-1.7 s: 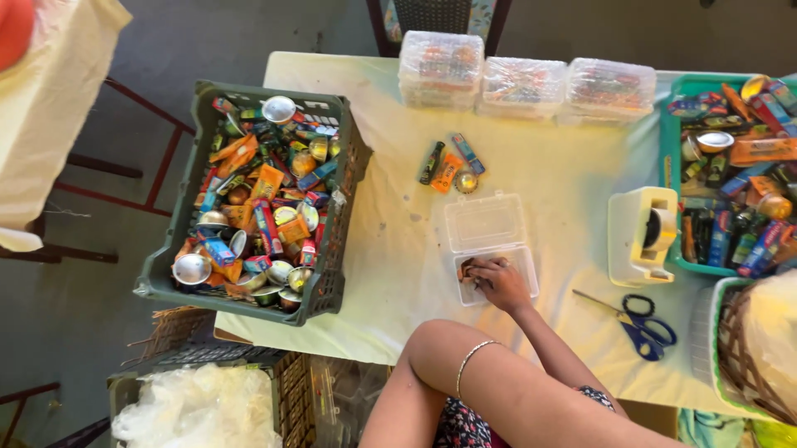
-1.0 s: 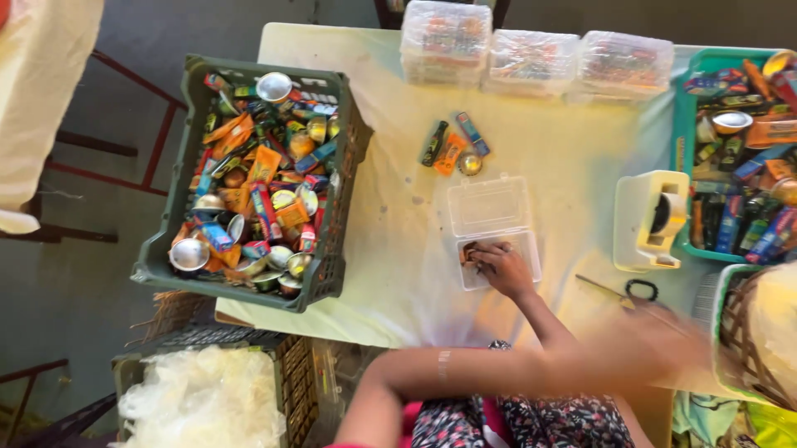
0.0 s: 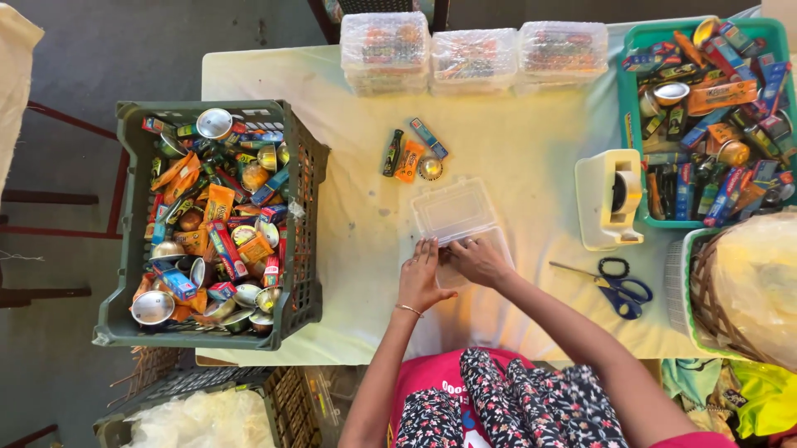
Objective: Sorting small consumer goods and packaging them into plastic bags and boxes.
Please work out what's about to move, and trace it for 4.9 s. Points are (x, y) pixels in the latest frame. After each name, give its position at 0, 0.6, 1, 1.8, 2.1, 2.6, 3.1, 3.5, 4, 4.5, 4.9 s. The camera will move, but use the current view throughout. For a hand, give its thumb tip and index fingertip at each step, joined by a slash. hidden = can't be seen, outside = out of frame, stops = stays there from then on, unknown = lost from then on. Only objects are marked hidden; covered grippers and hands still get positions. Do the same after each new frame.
clear hinged plastic box: (462, 234) (456, 228) (459, 225) (452, 221) (449, 225) (454, 222) (460, 226) (462, 226) (449, 224) (457, 222) (456, 216)
brown wiping cloth: (448, 254) (489, 228) (477, 233) (448, 245) (465, 231) (440, 220) (412, 206) (441, 185) (432, 180) (423, 194) (433, 193)
left hand: (455, 296)/(434, 239) (462, 286)/(433, 240) (447, 283)/(432, 239) (459, 283)/(427, 239) (464, 284)/(425, 240) (455, 286)/(428, 238) (466, 286)/(447, 259) (468, 286)/(448, 260) (467, 280)/(444, 254) (468, 275)/(445, 251) (460, 268)/(452, 252)
right hand: (456, 264)/(452, 259) (481, 254)/(484, 255) (451, 274)/(457, 272) (458, 263)/(449, 252) (469, 251)/(461, 247) (455, 265)/(462, 274) (434, 229)/(419, 223) (465, 212)/(448, 197) (450, 203)/(436, 193) (440, 208)/(423, 200) (430, 218)/(429, 204)

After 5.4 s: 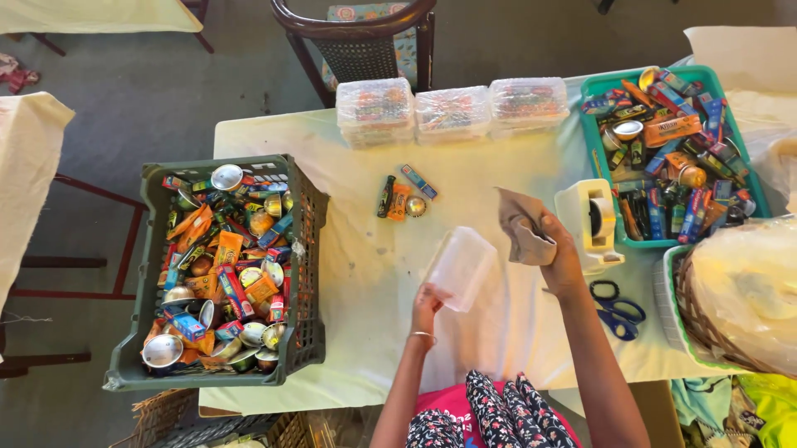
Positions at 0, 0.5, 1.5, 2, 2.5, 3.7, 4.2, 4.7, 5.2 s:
clear hinged plastic box: (460, 268) (457, 262) (450, 259) (455, 261) (465, 261) (449, 266) (449, 275) (448, 274) (450, 284)
brown wiping cloth: (526, 228) (428, 263) (450, 302) (480, 248) (490, 237) (470, 245) (468, 248) (469, 256) (472, 255)
left hand: (435, 286)/(442, 290) (421, 285)/(430, 287) (419, 283)/(425, 282) (455, 295)/(457, 287) (454, 293)/(457, 287) (470, 255)/(477, 252) (461, 247)/(467, 244) (418, 268)/(427, 262) (401, 287)/(412, 282)
right hand: (545, 219)/(525, 207) (432, 285)/(419, 267) (449, 313)/(449, 294) (476, 251)/(480, 227) (505, 227)/(501, 235) (487, 254)/(484, 238) (478, 281)/(472, 267) (482, 292)/(477, 266) (486, 266)/(474, 254)

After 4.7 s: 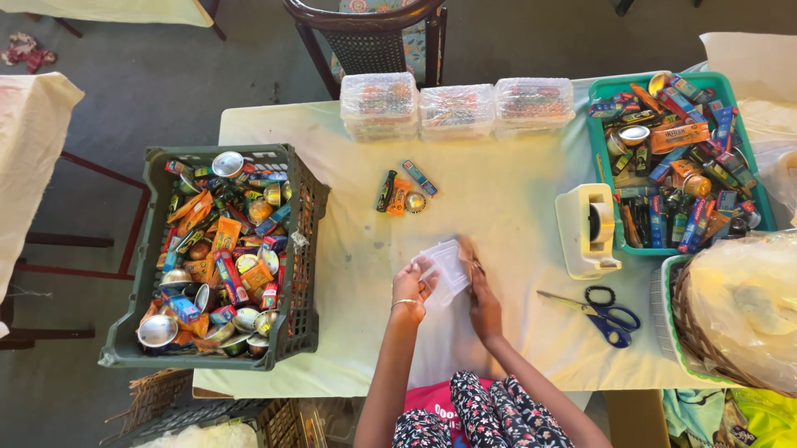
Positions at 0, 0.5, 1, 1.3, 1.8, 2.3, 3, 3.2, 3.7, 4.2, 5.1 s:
clear hinged plastic box: (443, 271) (444, 281) (469, 266) (459, 263) (456, 258) (471, 268) (467, 262) (468, 264) (469, 257) (461, 263) (453, 265)
brown wiping cloth: (466, 255) (467, 254) (513, 246) (535, 265) (458, 208) (421, 256) (556, 248) (536, 249) (452, 252) (485, 261) (454, 282)
left hand: (414, 263)/(423, 258) (395, 281)/(407, 276) (448, 292)/(451, 286) (458, 321)/(465, 313) (434, 284)/(418, 270) (436, 292)/(399, 250) (447, 287)/(458, 268) (465, 315)/(468, 294) (460, 308)/(460, 303) (457, 308)/(458, 302) (455, 301)/(420, 274)
right hand: (476, 292)/(473, 265) (480, 266)/(470, 253) (549, 232)/(528, 231) (566, 248)/(546, 248) (441, 240)/(446, 223) (433, 291)/(417, 279) (574, 241)/(571, 226) (563, 250)/(560, 241) (443, 265)/(436, 245) (476, 273)/(505, 265) (457, 301)/(451, 289)

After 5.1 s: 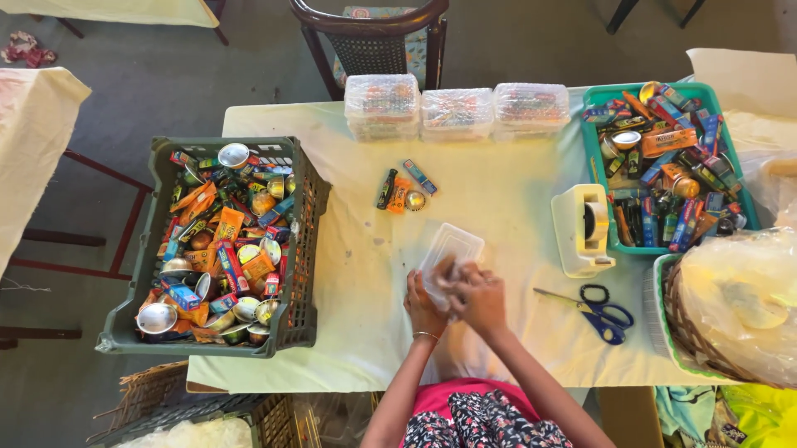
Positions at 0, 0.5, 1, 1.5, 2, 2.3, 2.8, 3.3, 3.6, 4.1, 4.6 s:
clear hinged plastic box: (450, 264) (452, 273) (453, 266) (485, 272) (489, 283) (482, 265) (471, 257) (467, 262) (483, 264) (487, 170) (501, 175)
brown wiping cloth: (451, 279) (447, 244) (469, 264) (515, 293) (455, 279) (451, 268) (444, 253) (483, 232) (518, 264) (514, 324) (552, 268)
left hand: (451, 299)/(417, 271) (459, 312)/(419, 280) (438, 299)/(420, 276) (454, 302)/(470, 291) (467, 306)/(440, 266) (463, 298)/(436, 248) (458, 288)/(423, 250) (464, 296)/(434, 248) (461, 295)/(450, 251) (464, 182)/(496, 175) (493, 228)/(498, 213)
right hand: (453, 298)/(448, 286) (432, 258)/(435, 232) (440, 280)/(467, 259) (540, 285)/(519, 273) (453, 304)/(447, 281) (449, 287)/(441, 265) (444, 274)/(433, 252) (481, 240)/(482, 226) (526, 257)/(524, 255) (531, 316)/(532, 305) (728, 298)/(739, 282)

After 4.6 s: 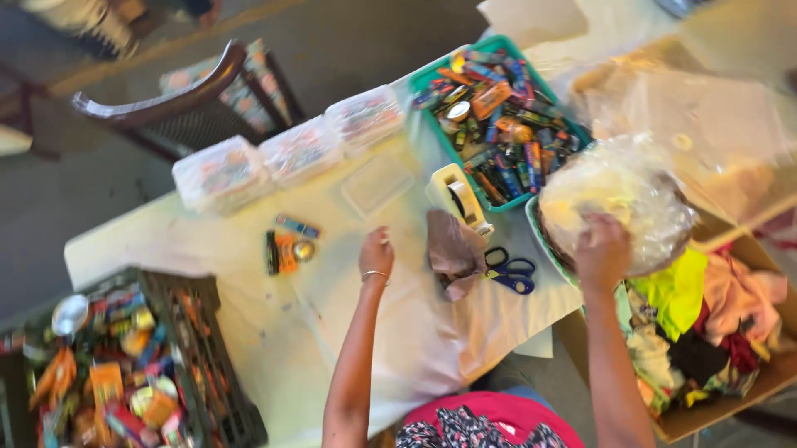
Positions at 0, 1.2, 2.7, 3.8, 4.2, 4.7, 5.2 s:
small clear plastic bag: hidden (582, 202) (386, 340) (367, 342) (366, 335) (277, 328) (286, 316)
left hand: (386, 243)/(385, 227) (534, 199)/(534, 198) (364, 318)/(360, 316) (335, 335)/(332, 328) (331, 328)/(328, 324) (269, 347)/(257, 352) (320, 337)/(300, 322)
right hand: (585, 232)/(588, 216) (592, 234)/(621, 216) (379, 303)/(381, 299) (364, 304)/(368, 300) (364, 296)/(367, 294) (296, 260)/(292, 249) (319, 241)/(310, 221)

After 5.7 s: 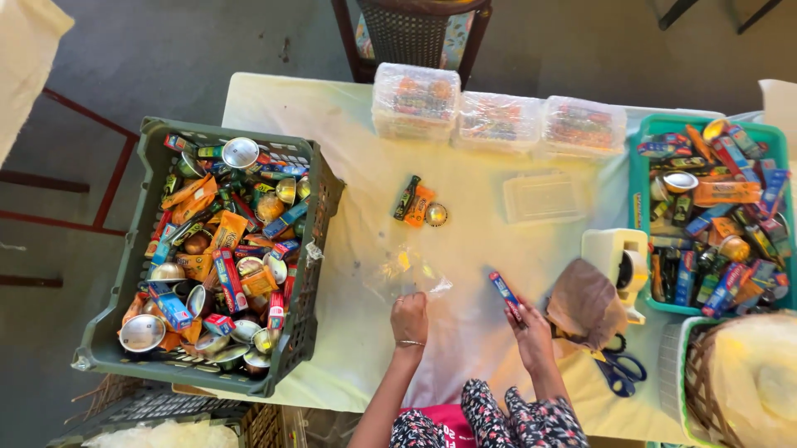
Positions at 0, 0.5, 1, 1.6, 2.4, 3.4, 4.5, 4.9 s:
small clear plastic bag: (408, 274) (421, 281) (430, 292) (438, 293) (448, 294) (450, 294) (438, 296) (431, 285)
blue and red miniature toothpaste box: (504, 292) (484, 315) (474, 303) (445, 283) (455, 280) (452, 282) (443, 281) (436, 267)
black and green miniature bottle: (406, 197) (406, 197) (406, 197) (406, 197) (406, 197) (406, 197) (401, 191) (389, 215)
left hand: (423, 300)/(423, 300) (441, 297)/(440, 295) (456, 300)/(454, 296) (468, 306)/(467, 300) (451, 308)/(432, 281) (447, 309)/(431, 282) (410, 207)/(394, 193) (389, 223)/(386, 221)
right hand: (524, 304)/(520, 295) (508, 320)/(502, 311) (481, 300)/(479, 293) (472, 283)/(472, 277) (463, 288)/(472, 283) (466, 290)/(471, 280) (457, 294)/(462, 289) (458, 283)/(459, 281)

